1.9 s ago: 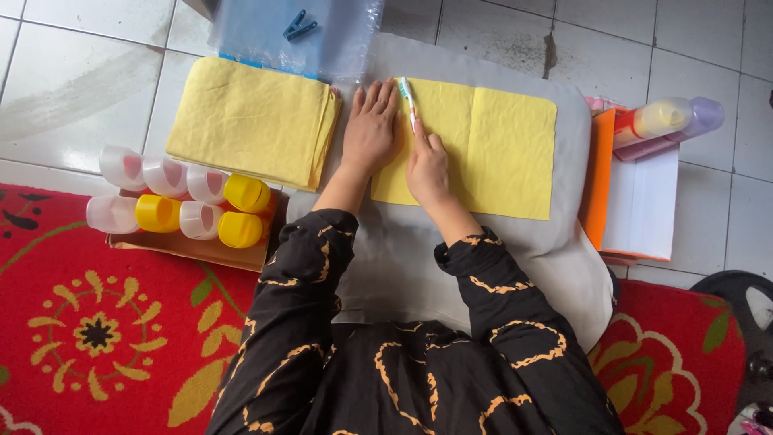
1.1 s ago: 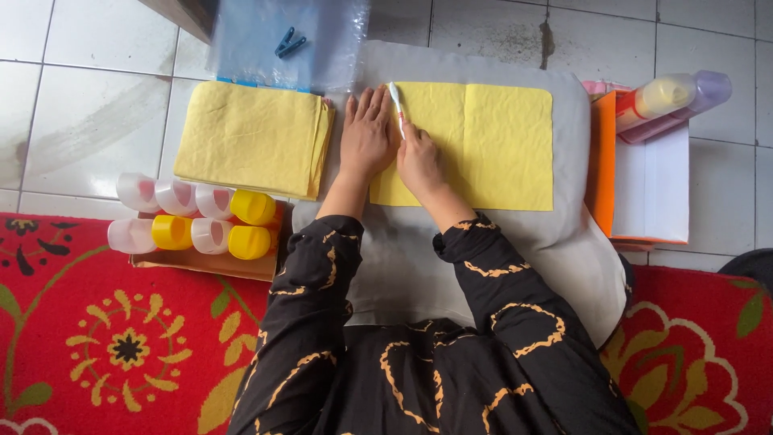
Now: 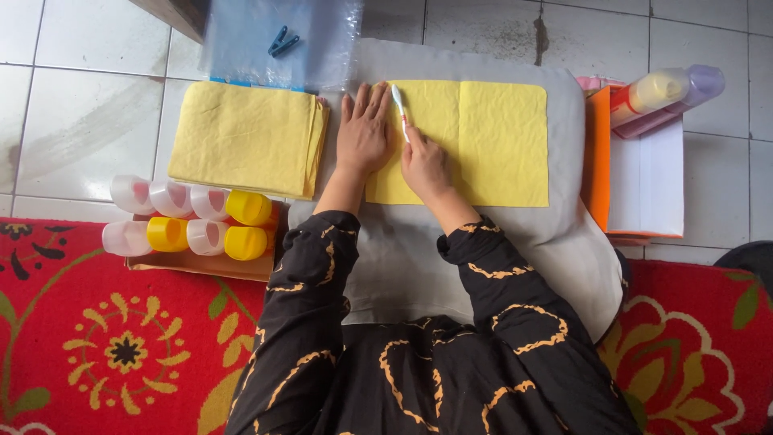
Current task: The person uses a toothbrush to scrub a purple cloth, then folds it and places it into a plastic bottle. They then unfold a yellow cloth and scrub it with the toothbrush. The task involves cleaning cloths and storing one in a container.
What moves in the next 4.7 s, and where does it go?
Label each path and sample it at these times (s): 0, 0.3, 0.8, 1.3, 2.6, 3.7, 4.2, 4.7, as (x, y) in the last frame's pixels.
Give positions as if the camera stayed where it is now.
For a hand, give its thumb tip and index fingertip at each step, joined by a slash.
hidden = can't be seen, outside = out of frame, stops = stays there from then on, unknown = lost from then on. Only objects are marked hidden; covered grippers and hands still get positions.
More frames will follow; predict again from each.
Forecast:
white and pink toothbrush: (403, 118) (405, 119) (426, 119) (457, 120) (529, 125) (471, 128) (401, 132) (407, 133)
right hand: (408, 144)/(404, 124) (410, 143)/(405, 126) (429, 145)/(426, 129) (460, 145)/(456, 132) (529, 149)/(527, 134) (474, 156)/(470, 142) (405, 158)/(401, 146) (414, 157)/(407, 138)

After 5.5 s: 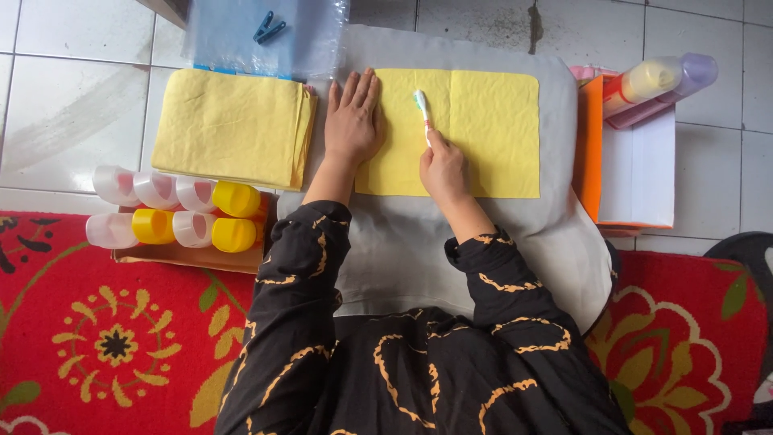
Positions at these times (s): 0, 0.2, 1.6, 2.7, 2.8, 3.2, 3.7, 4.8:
white and pink toothbrush: (426, 123) (438, 123) (483, 125) (524, 127) (525, 127) (537, 129) (498, 125) (400, 138)
right hand: (433, 149)/(427, 135) (442, 147)/(436, 134) (485, 150)/(481, 138) (523, 154)/(521, 142) (523, 154)/(522, 142) (534, 154)/(533, 144) (499, 155)/(497, 142) (407, 162)/(402, 150)

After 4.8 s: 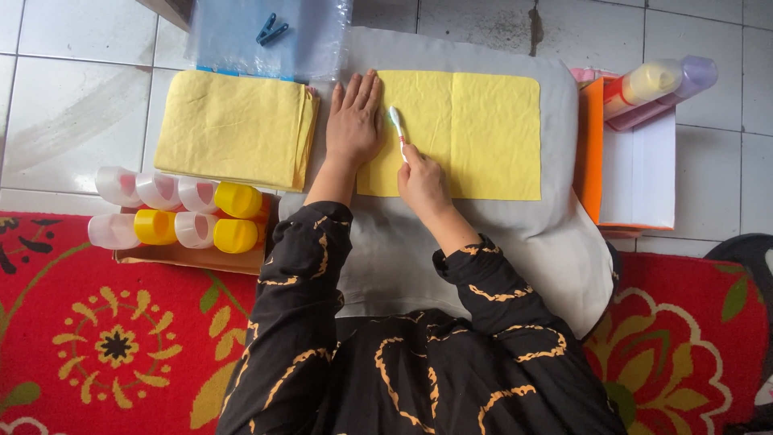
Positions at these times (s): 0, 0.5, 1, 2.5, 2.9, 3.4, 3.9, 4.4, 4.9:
white and pink toothbrush: (401, 139) (418, 139) (432, 137) (486, 139) (492, 139) (513, 140) (529, 142) (532, 142) (445, 142)
right hand: (408, 164)/(403, 151) (423, 165)/(419, 150) (437, 165)/(434, 151) (487, 166)/(485, 157) (494, 165)/(492, 155) (511, 167)/(511, 157) (526, 168)/(524, 157) (529, 168)/(528, 159) (449, 170)/(446, 156)

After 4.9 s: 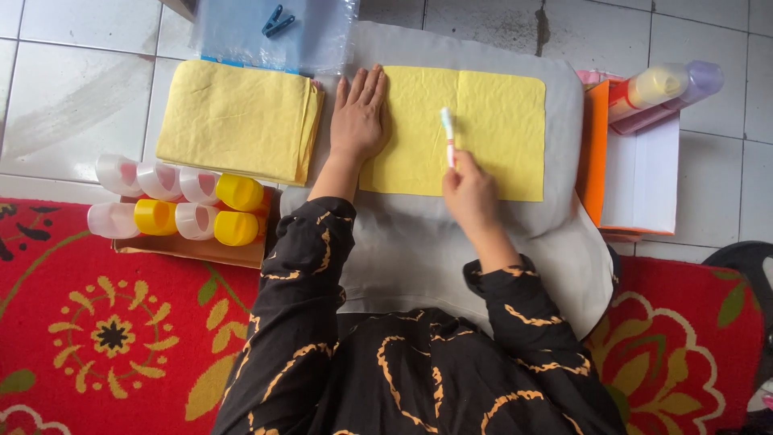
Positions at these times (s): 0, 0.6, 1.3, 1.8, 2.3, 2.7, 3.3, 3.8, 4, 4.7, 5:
white and pink toothbrush: (451, 143) (401, 147) (422, 146) (456, 147) (491, 148) (522, 150) (526, 151) (540, 151) (539, 153) (521, 149) (426, 158)
left hand: (382, 104)/(383, 72) (387, 106)/(383, 73) (384, 106)/(383, 72) (380, 109)/(383, 73) (384, 105)/(383, 73) (385, 105)/(384, 72) (385, 105)/(384, 72) (385, 104)/(384, 73) (384, 105)/(383, 71) (372, 131)/(377, 103) (381, 141)/(379, 109)
right hand: (454, 171)/(451, 157) (406, 172)/(404, 164) (427, 173)/(424, 162) (460, 173)/(458, 165) (493, 176)/(490, 169) (521, 177)/(520, 168) (524, 176)/(524, 166) (535, 177)/(534, 169) (534, 178)/(534, 169) (513, 186)/(520, 160) (431, 193)/(427, 168)

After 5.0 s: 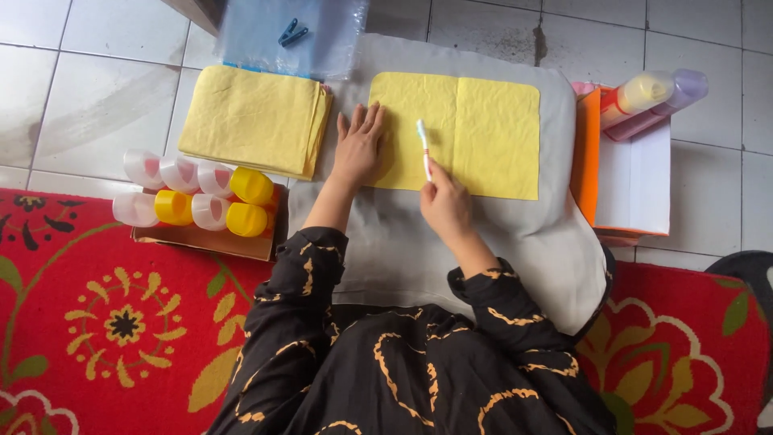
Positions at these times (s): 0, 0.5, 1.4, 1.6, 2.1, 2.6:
white and pink toothbrush: (425, 152) (395, 153) (397, 154) (398, 154) (414, 155) (435, 157)
right hand: (430, 185)/(426, 161) (400, 185)/(397, 158) (400, 181)/(392, 162) (402, 182)/(395, 164) (417, 182)/(412, 161) (436, 185)/(433, 165)

